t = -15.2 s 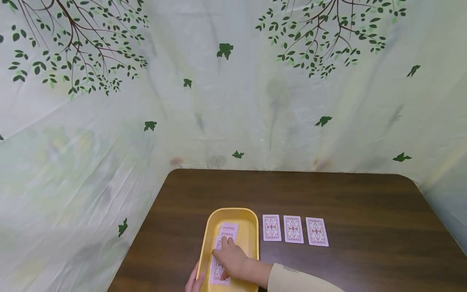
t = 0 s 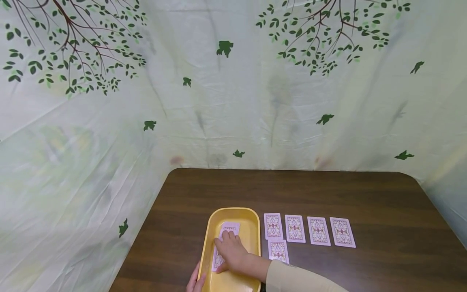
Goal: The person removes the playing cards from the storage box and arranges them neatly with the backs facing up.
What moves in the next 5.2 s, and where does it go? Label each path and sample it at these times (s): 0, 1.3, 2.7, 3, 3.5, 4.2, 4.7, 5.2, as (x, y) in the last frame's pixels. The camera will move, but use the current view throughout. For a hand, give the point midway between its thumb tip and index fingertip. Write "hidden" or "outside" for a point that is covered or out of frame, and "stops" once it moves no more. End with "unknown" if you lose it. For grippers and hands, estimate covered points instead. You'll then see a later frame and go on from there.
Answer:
pink patterned playing card: (222, 254) (222, 253) (223, 247) (233, 242) (279, 236) (303, 263) (303, 265) (302, 260)
right hand: (211, 258) (209, 259) (209, 252) (219, 245) (263, 237) (289, 264) (289, 267) (290, 263)

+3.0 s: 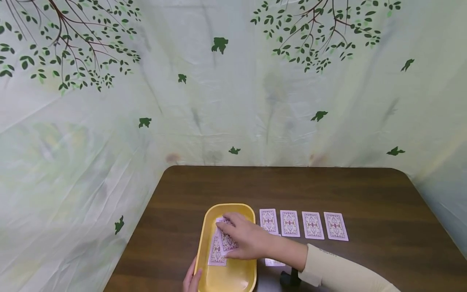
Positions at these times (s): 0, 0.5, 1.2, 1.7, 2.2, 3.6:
pink patterned playing card: (228, 237) (274, 231) (297, 257) (297, 258) (296, 254) (297, 253)
right hand: (215, 240) (259, 232) (284, 258) (284, 261) (284, 257) (276, 265)

